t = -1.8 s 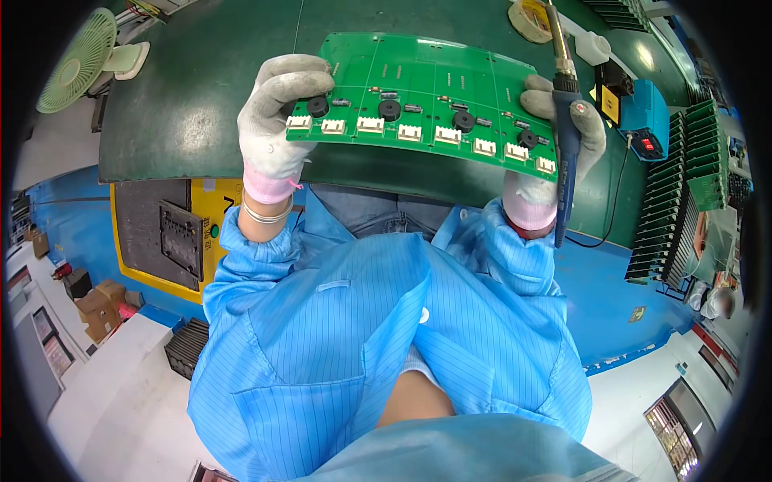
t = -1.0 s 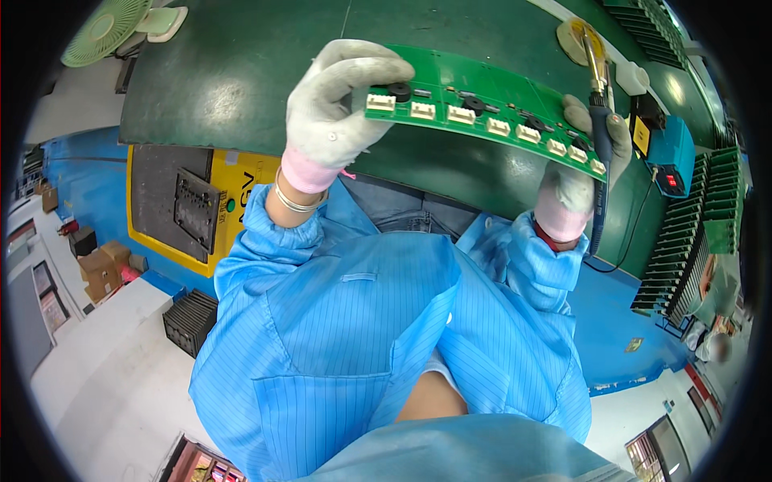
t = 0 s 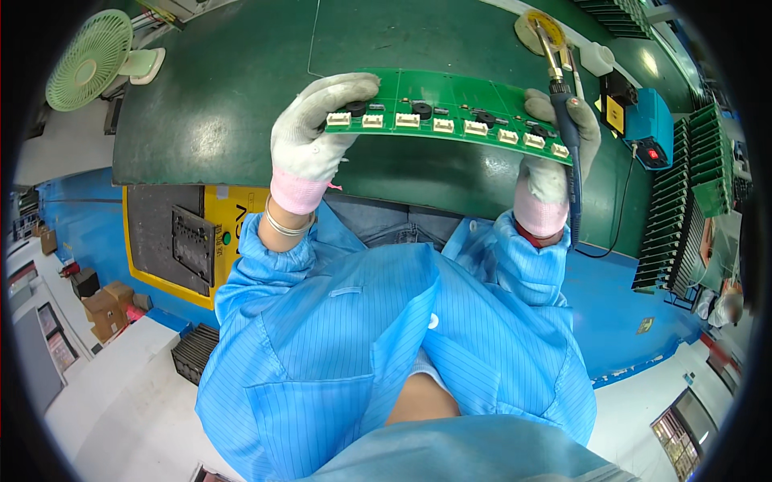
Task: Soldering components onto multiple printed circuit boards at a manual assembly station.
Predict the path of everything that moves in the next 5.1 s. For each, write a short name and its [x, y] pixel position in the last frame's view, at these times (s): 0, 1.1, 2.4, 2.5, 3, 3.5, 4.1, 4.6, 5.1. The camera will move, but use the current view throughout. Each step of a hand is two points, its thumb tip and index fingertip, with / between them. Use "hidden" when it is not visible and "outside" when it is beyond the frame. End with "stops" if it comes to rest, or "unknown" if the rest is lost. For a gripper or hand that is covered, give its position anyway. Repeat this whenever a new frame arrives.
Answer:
green circuit board panel: [452, 106] [556, 79] [710, 195] stops
soldering iron with dark blue handle: [566, 120] [642, 199] [719, 230] [720, 225] [713, 238] [558, 185] [550, 186] [550, 190] [410, 96]
green circuit board panel: hidden outside outside outside outside outside outside [318, 110] [363, 168]
black board carrier tray: hidden outside outside outside outside outside outside [321, 118] [363, 170]
left hand: [363, 122]/[368, 91] [469, 142]/[513, 142] unknown
right hand: [536, 138]/[571, 102] [629, 172]/[653, 145] [723, 225]/[732, 217] [723, 216]/[734, 207] [713, 225]/[729, 224] [538, 186]/[557, 175] [532, 185]/[553, 172] [529, 185]/[550, 170] [394, 124]/[396, 83]

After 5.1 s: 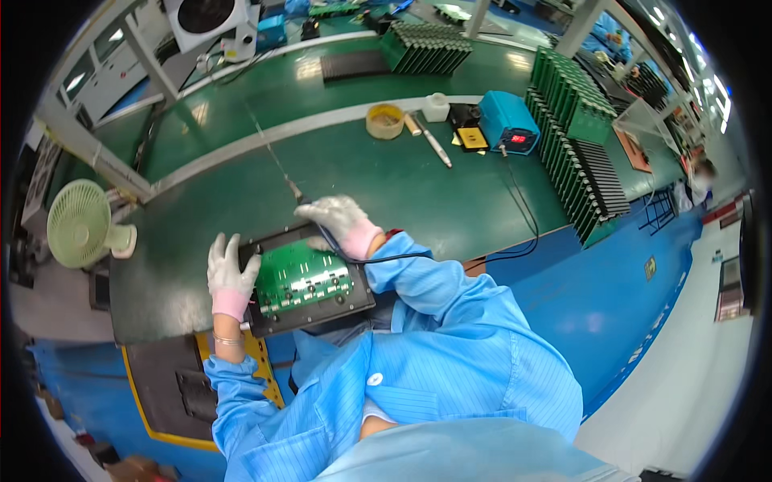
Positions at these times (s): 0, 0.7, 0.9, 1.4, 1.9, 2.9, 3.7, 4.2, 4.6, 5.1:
soldering iron with dark blue handle: [316, 219] [313, 214] [304, 241] [310, 225] [419, 153] [395, 157] [377, 204] [389, 227] [386, 249] [390, 248]
green circuit board panel: [303, 276] [298, 271] [293, 269] [275, 265] [355, 129] [335, 142] [293, 249] [322, 273] [329, 284] [330, 283]
black board carrier tray: [306, 280] [298, 273] [296, 269] [268, 290] [139, 388] [154, 387] stops
left hand: [252, 259]/[236, 238] [259, 246]/[247, 238] [232, 262]/[227, 251] [254, 306]/[265, 306] [189, 413]/[188, 404] [221, 360]/[227, 349] [274, 288]/[252, 257] [301, 307]/[262, 274] [312, 314]/[273, 287] [314, 324]/[276, 289]
right hand: [315, 242]/[304, 214] [318, 235]/[301, 210] [311, 259]/[291, 240] [303, 232]/[278, 219] [385, 138]/[402, 114] [360, 153]/[379, 123] [364, 235]/[374, 197] [378, 260]/[391, 221] [380, 282]/[395, 240] [376, 281]/[397, 238]

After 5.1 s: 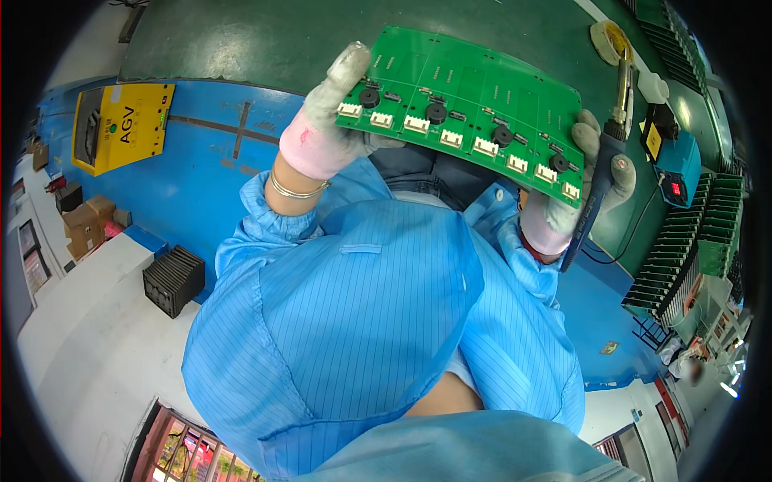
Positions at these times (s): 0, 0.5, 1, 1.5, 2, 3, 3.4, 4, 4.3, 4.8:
soldering iron with dark blue handle: [607, 159] [586, 161] [584, 164] [588, 157] [588, 149] [582, 121] [575, 115] [605, 135] [594, 150] [586, 153]
green circuit board panel: [468, 106] [465, 117] [460, 118] [464, 104] [478, 107] [500, 89] stops
thin silver solder wire: hidden hidden hidden hidden hidden hidden [529, 47] [535, 92] [539, 83] [543, 85]
left hand: [392, 136]/[382, 55] [398, 128]/[403, 83] [410, 130]/[414, 95] [302, 66]/[361, 25] [396, 103]/[406, 71] outside [528, 108]/[534, 100] [509, 101]/[511, 94] [515, 83]/[522, 78] [524, 88]/[530, 83]
right hand: [550, 168]/[621, 159] [545, 185]/[598, 161] [534, 177]/[598, 165] [548, 168]/[600, 153] [556, 137]/[597, 132] [557, 112]/[583, 105] [537, 114]/[576, 109] [607, 157]/[611, 132] [606, 161]/[596, 148] [592, 159]/[593, 148]

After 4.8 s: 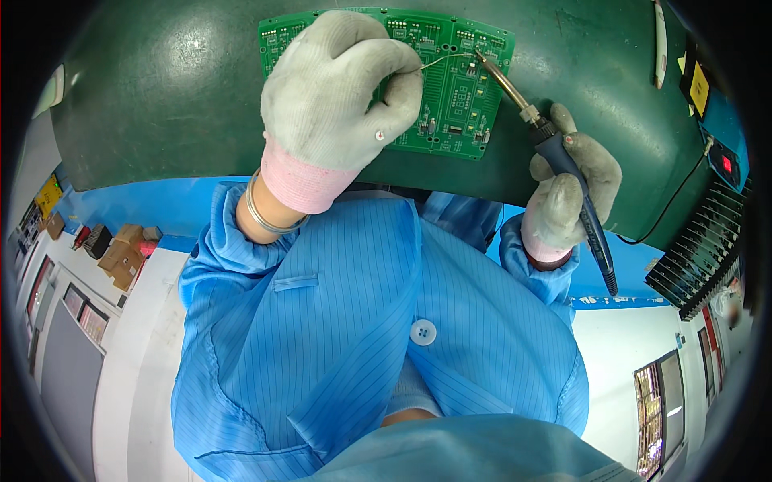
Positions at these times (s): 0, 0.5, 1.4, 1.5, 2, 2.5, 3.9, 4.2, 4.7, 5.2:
soldering iron with dark blue handle: [557, 157] [559, 158] [505, 134] [505, 134] [482, 127] [439, 114] [344, 107] [365, 104] [518, 110] [546, 118]
green circuit board panel: [388, 80] [388, 80] [389, 82] [389, 82] [381, 79] [375, 75] [346, 75] [355, 75] [380, 74] [388, 75]
thin silver solder wire: [434, 61] [442, 60] [388, 55] [391, 54] [331, 58] [339, 50] [297, 51] [284, 42] [240, 31] [200, 25]
left hand: [405, 76]/[412, 63] [410, 71]/[417, 59] [349, 74]/[355, 60] [350, 72]/[358, 61] [292, 73]/[293, 63] [289, 72]/[283, 61] [242, 77]/[236, 70] [229, 65]/[226, 58] [253, 85]/[238, 26] [237, 83]/[220, 31]
right hand: [561, 179]/[575, 136] [575, 186]/[573, 135] [532, 164]/[505, 129] [514, 165]/[503, 127] [506, 163]/[505, 98] [438, 140]/[465, 85] [331, 137]/[368, 70] [347, 128]/[385, 63] [470, 114]/[534, 80] [486, 127]/[580, 91]

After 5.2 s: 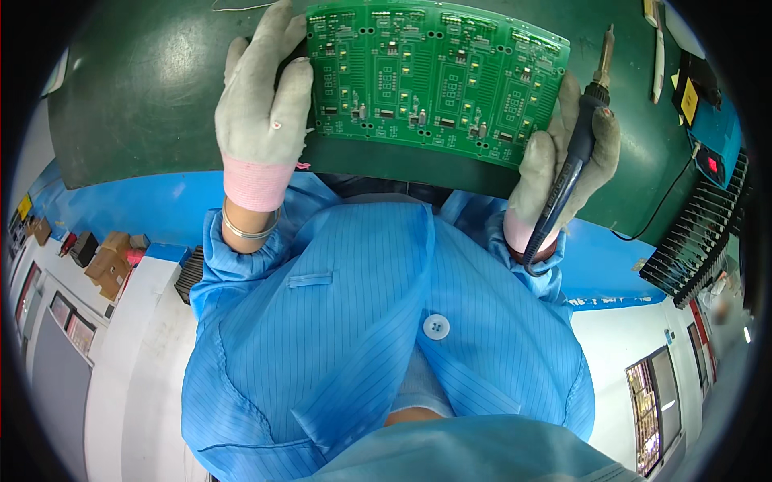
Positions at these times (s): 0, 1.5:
soldering iron with dark blue handle: [584, 130] [486, 197]
green circuit board panel: [434, 80] outside
left hand: [299, 63]/[282, 9] [311, 35]/outside
right hand: [539, 134]/[608, 111] [455, 255]/[498, 198]

